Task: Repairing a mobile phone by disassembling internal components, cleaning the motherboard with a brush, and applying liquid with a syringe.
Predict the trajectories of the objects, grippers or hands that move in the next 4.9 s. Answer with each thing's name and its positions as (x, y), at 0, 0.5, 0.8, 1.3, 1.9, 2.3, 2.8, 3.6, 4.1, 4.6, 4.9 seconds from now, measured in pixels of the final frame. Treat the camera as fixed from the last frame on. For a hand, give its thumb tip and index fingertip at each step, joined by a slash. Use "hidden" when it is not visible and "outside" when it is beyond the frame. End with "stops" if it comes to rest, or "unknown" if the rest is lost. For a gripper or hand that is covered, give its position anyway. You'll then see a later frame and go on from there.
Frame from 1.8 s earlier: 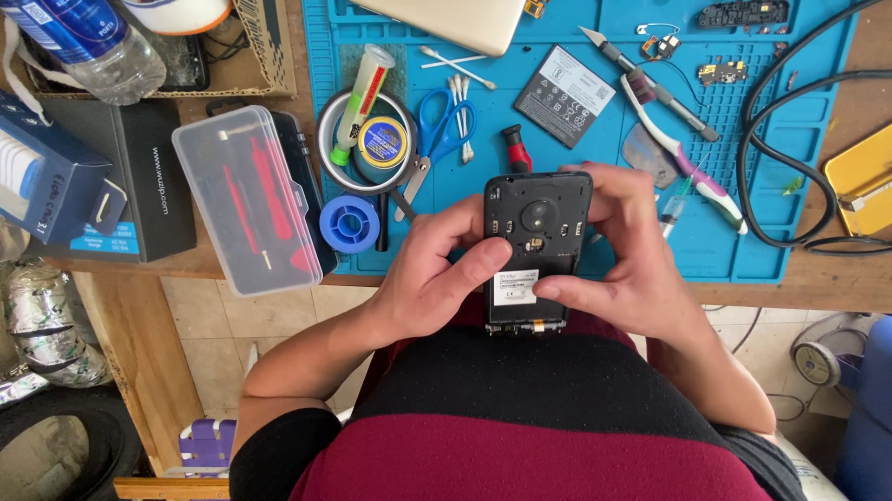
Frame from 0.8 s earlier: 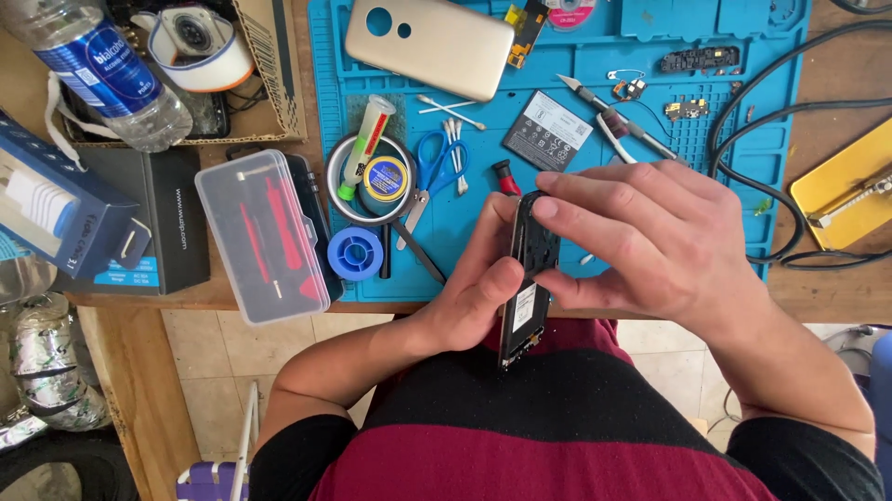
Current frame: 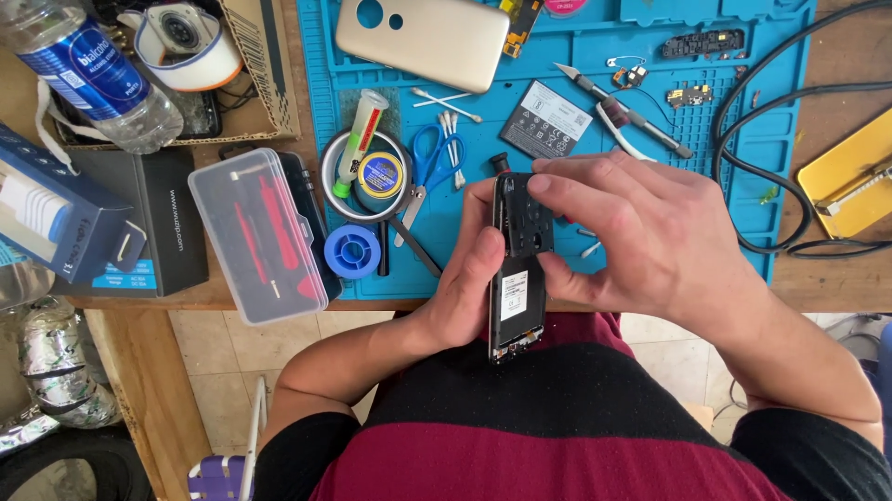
opened black smartphone: (517, 267) (524, 271) (523, 274) (516, 274) (469, 246) (487, 238) (476, 231) (456, 216) (491, 236) stops
black plastic motherboard cover: (525, 217) (530, 224) (534, 236) (542, 236) (698, 206) (682, 215) (665, 222) (645, 223) (625, 213) stops
small phone component with flex cable: (629, 78) (629, 78) (629, 78) (629, 78) (629, 78) (629, 78) (629, 78) (629, 78) (629, 78) (636, 84) (626, 115)
left hand: (493, 234)/(524, 197) (509, 255)/(518, 195) (524, 267)/(521, 183) (514, 260)/(536, 166) (424, 227)/(488, 146) (441, 203)/(513, 142) (423, 200)/(499, 133) (408, 187)/(471, 118) (452, 202)/(524, 150) (459, 199)/(535, 152) (454, 195)/(534, 151)
right hand: (533, 256)/(541, 184) (524, 267)/(532, 185) (514, 269)/(532, 183) (532, 283)/(551, 187) (675, 263)/(725, 138) (721, 247)/(685, 162) (641, 267)/(734, 214) (628, 260)/(682, 238) (654, 79)/(672, 48) (635, 78)/(655, 68) (619, 111)/(656, 112)

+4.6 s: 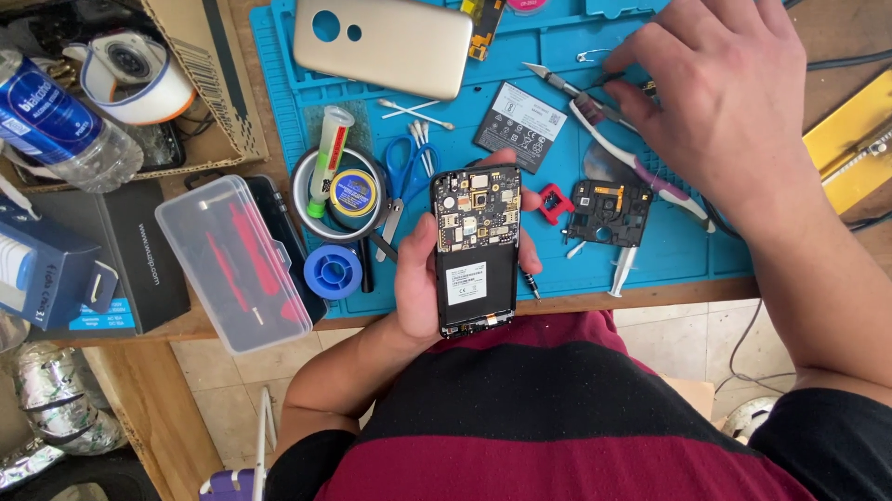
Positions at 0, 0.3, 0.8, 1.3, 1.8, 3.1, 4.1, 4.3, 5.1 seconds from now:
opened black smartphone: (477, 250) (477, 248) (478, 250) (485, 255) (440, 234) (436, 233) (496, 267) (499, 272) (495, 275)
small phone component with flex cable: (609, 78) (600, 115) (537, 228) (507, 231) (570, 216) hidden hidden hidden hidden
syringe with green needle hub: (624, 266) (624, 266) (624, 266) (624, 266) (624, 266) (624, 270) (715, 271) (682, 266) (649, 265)
left hand: (433, 217)/(509, 159) (428, 213)/(509, 158) (428, 218)/(513, 161) (439, 220)/(514, 178) (362, 215)/(445, 127) (365, 202)/(447, 130) (423, 248)/(528, 165) (425, 256)/(539, 178) (421, 261)/(539, 184)
right hand: (608, 72)/(627, 60) (592, 110)/(630, 110) (541, 227)/(553, 228) (501, 248)/(529, 223) (570, 220)/(598, 212) (626, 257)/(643, 252) (710, 289)/(758, 279) (687, 283)/(722, 266) (681, 285)/(704, 253)

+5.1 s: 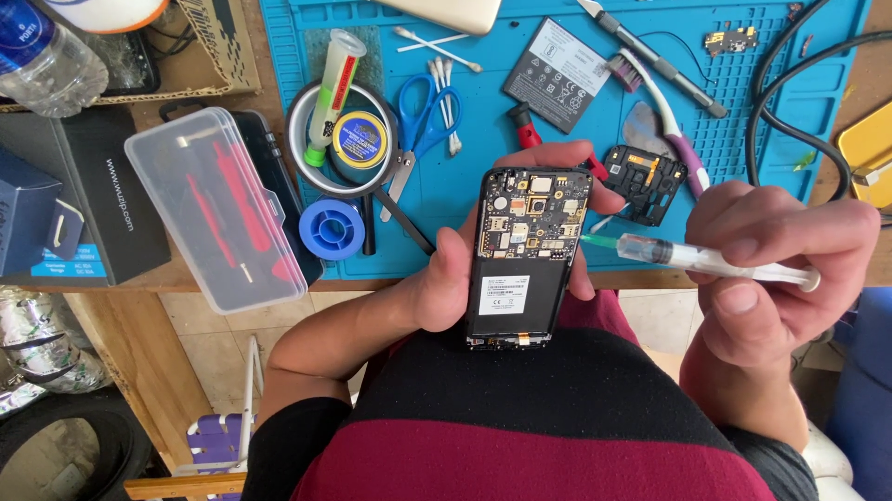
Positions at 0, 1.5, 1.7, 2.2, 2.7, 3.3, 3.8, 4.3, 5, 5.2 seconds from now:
opened black smartphone: (524, 259) (519, 258) (519, 257) (520, 256) (504, 237) (504, 237) (504, 239) (505, 243) stops
syringe with green needle hub: (697, 259) (682, 254) (683, 255) (682, 253) (787, 163) (759, 155) (760, 133) stops
purple and white toothbrush: (677, 138) (677, 138) (677, 138) (677, 138) (677, 138) (678, 145) (693, 229) (645, 223) (646, 222) (643, 230)
left hand: (444, 239)/(580, 155) (441, 244)/(578, 156) (442, 242)/(579, 157) (445, 243)/(579, 155) (427, 196)/(544, 126) (421, 195)/(542, 123) (417, 199)/(557, 125) (424, 206)/(558, 136) (437, 212)/(562, 146) (440, 212)/(563, 147)
right hand: (732, 285)/(762, 250) (712, 277)/(748, 248) (708, 275)/(746, 248) (712, 276)/(748, 247) (753, 194)/(817, 204) (677, 169)/(722, 166) (706, 245)/(711, 222) (661, 231)/(698, 222) (661, 238)/(701, 228) (658, 246)/(701, 240)

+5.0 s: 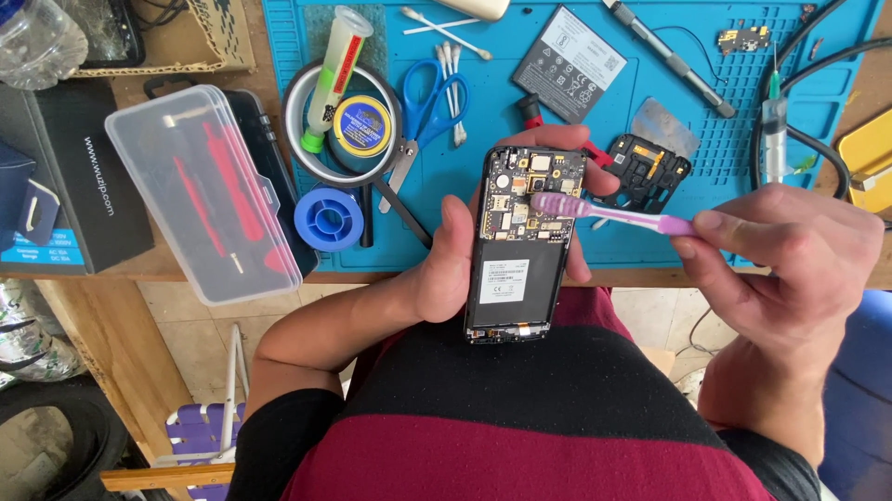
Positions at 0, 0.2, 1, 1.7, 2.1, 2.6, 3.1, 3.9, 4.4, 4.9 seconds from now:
purple and white toothbrush: (666, 224) (663, 232) (666, 234) (762, 144) (704, 123) stops
white cotton swab: (601, 223) (601, 223) (601, 223) (601, 223) (616, 210) (621, 245) (558, 220) (561, 211) (565, 211) (556, 225)
left hand: (451, 207)/(578, 141) (455, 206)/(580, 142) (453, 209)/(584, 144) (448, 209)/(577, 136) (437, 202)/(568, 130) (453, 213)/(580, 134) (461, 223)/(585, 145) (459, 220)/(584, 145) (454, 215)/(581, 144) (453, 215)/(583, 145)
right hand: (670, 238)/(711, 231) (667, 246)/(711, 242) (668, 248)/(712, 249) (739, 164)/(770, 161) (631, 206)/(615, 211) (626, 255)/(628, 231) (576, 243)/(575, 216) (576, 215)/(588, 208) (584, 223)/(595, 206) (578, 236)/(586, 217)

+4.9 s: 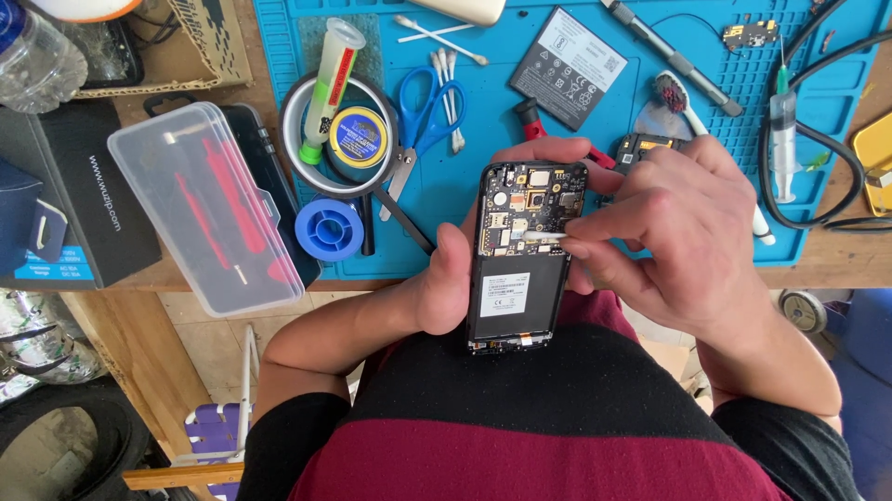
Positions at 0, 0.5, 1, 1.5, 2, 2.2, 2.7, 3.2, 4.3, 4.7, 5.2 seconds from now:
opened black smartphone: (523, 256) (521, 257) (522, 256) (410, 225) (381, 220) (388, 221) (428, 211) (516, 219) (505, 183) stops
small phone component with flex cable: hidden hidden hidden (498, 213) (498, 213) (494, 216) (559, 228) (612, 220) (580, 243) (587, 248) (593, 240)
white cotton swab: (552, 237) (560, 219) (555, 231) (617, 197) (514, 187) (515, 198) (584, 189) (652, 183) (604, 195) (601, 198) (614, 195)
left hand: (445, 232)/(579, 153) (440, 235)/(575, 153) (440, 235)/(575, 151) (268, 250)/(421, 90) (241, 252)/(369, 85) (247, 249)/(380, 88) (321, 232)/(432, 80) (496, 219)/(539, 129) (588, 251)/(578, 204) (589, 245)/(582, 234) (595, 253)/(574, 227)
right hand: (576, 245)/(585, 224) (580, 229)/(593, 210) (577, 240)/(587, 222) (637, 201)/(632, 190) (496, 227)/(511, 201) (493, 227)/(535, 218) (554, 238)/(572, 218) (608, 229)/(633, 214) (581, 247)/(596, 230) (584, 245)/(593, 240) (617, 241)/(615, 240)

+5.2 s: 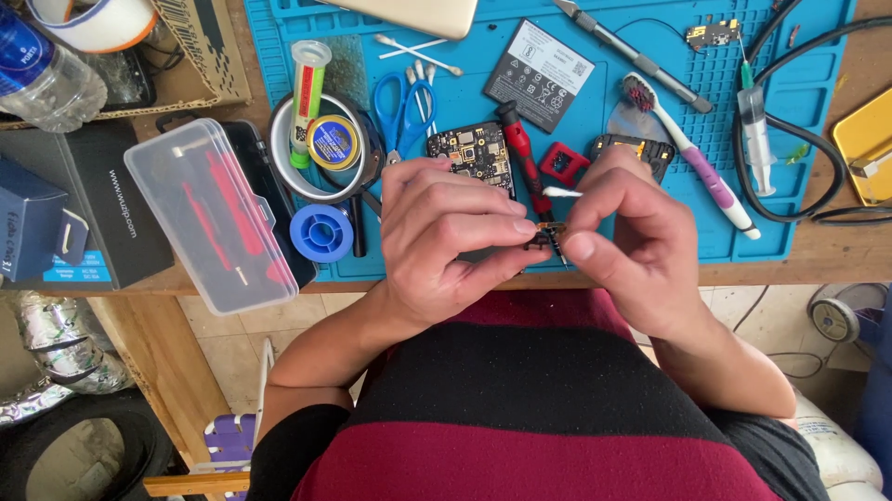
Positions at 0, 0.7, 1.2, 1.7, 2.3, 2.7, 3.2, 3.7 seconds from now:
small phone component with flex cable: (544, 235) (559, 245) (556, 240) (569, 237) stops
syringe with green needle hub: (755, 134) (755, 134) (755, 134) (733, 217) (725, 254) (722, 253) (752, 232) (738, 198)
white cotton swab: (569, 193) (647, 225) stops
left hand: (547, 248)/(524, 223) (569, 271)/(537, 241) (568, 265)/(531, 238) (581, 258)/(547, 239) (582, 251)/(548, 235) stops
right hand: (569, 236)/(574, 237) (640, 257)/(670, 234) (751, 160)/(797, 153) (739, 231)/(773, 207) (741, 270)/(779, 250) (732, 266)/(770, 246) (757, 242)/(800, 233) (705, 201)/(743, 172)

